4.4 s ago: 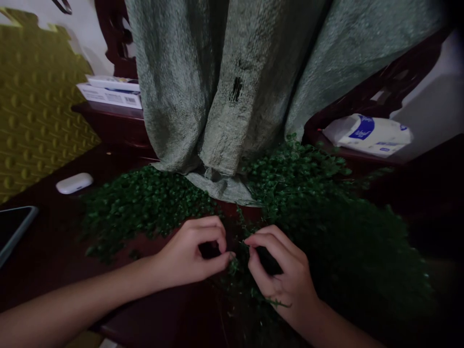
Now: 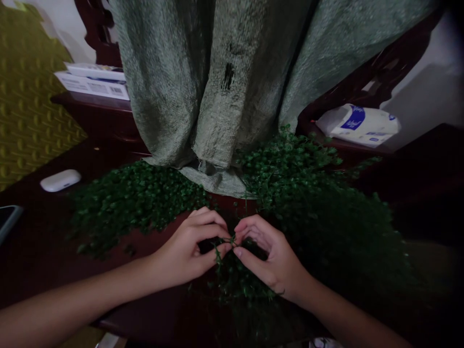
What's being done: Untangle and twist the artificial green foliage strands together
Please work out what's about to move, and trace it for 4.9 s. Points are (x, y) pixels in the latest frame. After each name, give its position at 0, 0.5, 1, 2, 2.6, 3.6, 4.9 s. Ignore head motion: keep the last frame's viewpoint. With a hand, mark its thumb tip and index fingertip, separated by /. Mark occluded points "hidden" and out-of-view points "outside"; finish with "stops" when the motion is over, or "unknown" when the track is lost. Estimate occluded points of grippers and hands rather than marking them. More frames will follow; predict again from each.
small bunch of green foliage strands: (238, 276) (238, 286) (238, 281) (242, 266) (239, 275) (236, 278) (234, 282)
left hand: (229, 245)/(232, 247) (219, 267)/(222, 270) (222, 246)/(225, 254) (175, 189)/(182, 193) (229, 248)/(235, 244) (228, 245)/(237, 243) (230, 241)/(227, 252)
right hand: (237, 249)/(236, 234) (239, 272)/(228, 267) (240, 264)/(231, 253) (251, 237)/(242, 223) (244, 246)/(234, 238) (239, 245)/(235, 256) (233, 248)/(228, 251)

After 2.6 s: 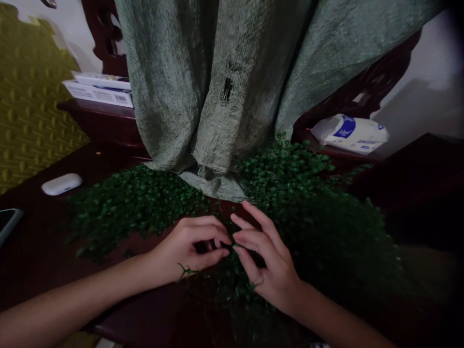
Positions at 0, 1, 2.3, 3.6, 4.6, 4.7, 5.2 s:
small bunch of green foliage strands: (237, 277) (233, 282) (232, 285) (226, 311) (236, 283) stops
left hand: (228, 251)/(233, 248) (226, 249)/(235, 246) (228, 244)/(225, 255) (214, 288)/(213, 299) (202, 211)/(207, 213) (200, 217)/(207, 221) (192, 221)/(204, 227)
right hand: (242, 249)/(232, 241) (237, 248)/(233, 260) (231, 252)/(227, 255) (222, 291)/(233, 302) (238, 254)/(239, 266) (239, 252)/(240, 263) (235, 253)/(238, 263)

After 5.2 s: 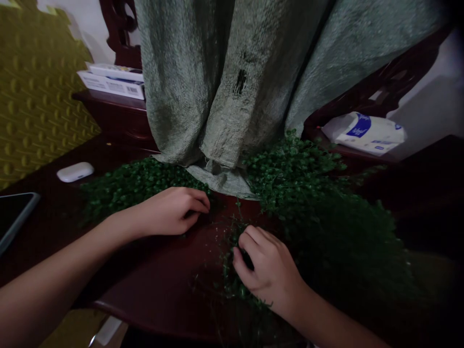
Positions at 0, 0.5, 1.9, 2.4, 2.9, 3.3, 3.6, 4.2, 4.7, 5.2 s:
small bunch of green foliage strands: (238, 274) (238, 274) (238, 274) (238, 274) (236, 273) (236, 272) (235, 272) (239, 266) (249, 265) (255, 269)
left hand: (199, 213)/(210, 220) (209, 221)/(217, 220) (187, 218)/(201, 212) (211, 219)/(229, 212) (224, 204)/(236, 200) (230, 214)/(238, 210) (233, 207)/(238, 207) (211, 198)/(203, 201) (230, 220)/(234, 219) (238, 239)/(242, 242)
right hand: (240, 247)/(242, 257) (239, 247)/(242, 255) (238, 248)/(241, 256) (237, 249)/(241, 257) (237, 249)/(240, 256) (237, 249)/(240, 257) (238, 249)/(240, 257) (242, 245)/(244, 255) (265, 224)/(256, 226) (268, 220)/(276, 211)

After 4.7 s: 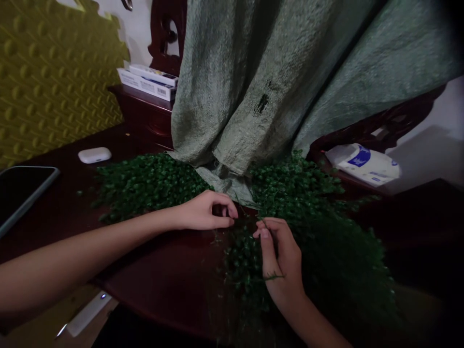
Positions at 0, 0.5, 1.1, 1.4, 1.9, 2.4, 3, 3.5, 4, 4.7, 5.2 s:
small bunch of green foliage strands: (247, 266) (251, 271) (245, 272) (243, 257) (242, 261) (241, 262) (238, 268) (237, 272) (241, 272) (249, 262) (251, 260)
left hand: (234, 222)/(236, 222) (238, 241)/(240, 245) (231, 237)/(236, 238) (231, 224)/(233, 231) (239, 229)/(245, 232) (233, 228)/(234, 234) (230, 235)/(230, 237) (230, 237)/(229, 240) (229, 240)/(229, 242) (234, 216)/(241, 216) (221, 209)/(227, 220)
right hand: (266, 230)/(258, 231) (269, 227)/(278, 220) (240, 244)/(237, 237) (244, 233)/(237, 232) (244, 234)/(241, 236) (242, 233)/(239, 235) (238, 241)/(235, 244) (240, 239)/(242, 252) (241, 241)/(243, 257) (256, 229)/(249, 228) (258, 234)/(254, 234)

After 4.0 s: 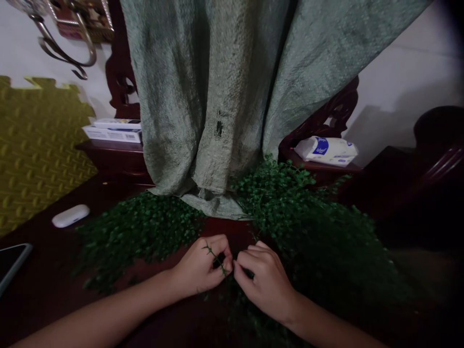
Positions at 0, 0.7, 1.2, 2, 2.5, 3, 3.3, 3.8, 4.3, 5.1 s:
small bunch of green foliage strands: (245, 295) (252, 280) (253, 278) (247, 285) (248, 286) (250, 289) (251, 294) (253, 295) (260, 291) (264, 296)
left hand: (227, 263)/(227, 266) (224, 237)/(230, 235) (211, 234)/(219, 244) (218, 279)/(241, 281) (228, 269)/(235, 279) (231, 265)/(237, 273) (233, 257)/(232, 260) (234, 263)/(236, 270) (238, 263)/(240, 271) (237, 269)/(245, 272)
right hand: (238, 260)/(244, 277) (250, 243)/(244, 244) (253, 247)/(248, 249) (249, 252)/(238, 250) (246, 246)/(239, 248) (243, 246)/(238, 247) (233, 260)/(234, 261) (238, 272)/(240, 277) (233, 266)/(248, 277) (235, 273)/(252, 279)

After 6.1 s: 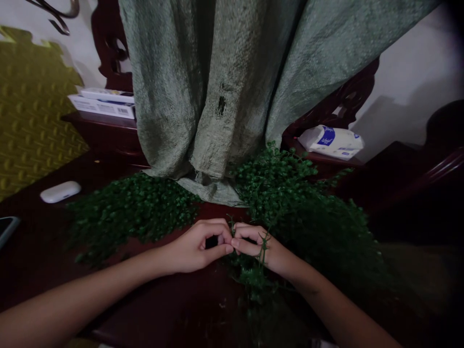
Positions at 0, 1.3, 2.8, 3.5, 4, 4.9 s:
small bunch of green foliage strands: (254, 273) (255, 256) (247, 266) (242, 270) (240, 272) (241, 266)
left hand: (235, 248)/(229, 255) (208, 204)/(214, 208) (235, 251)/(230, 250) (239, 247)/(228, 252) (227, 248)/(219, 255) (229, 249)/(216, 256)
right hand: (228, 243)/(241, 256) (242, 224)/(241, 240) (236, 226)/(236, 240) (227, 244)/(231, 242) (235, 250)/(231, 255) (249, 229)/(248, 225)

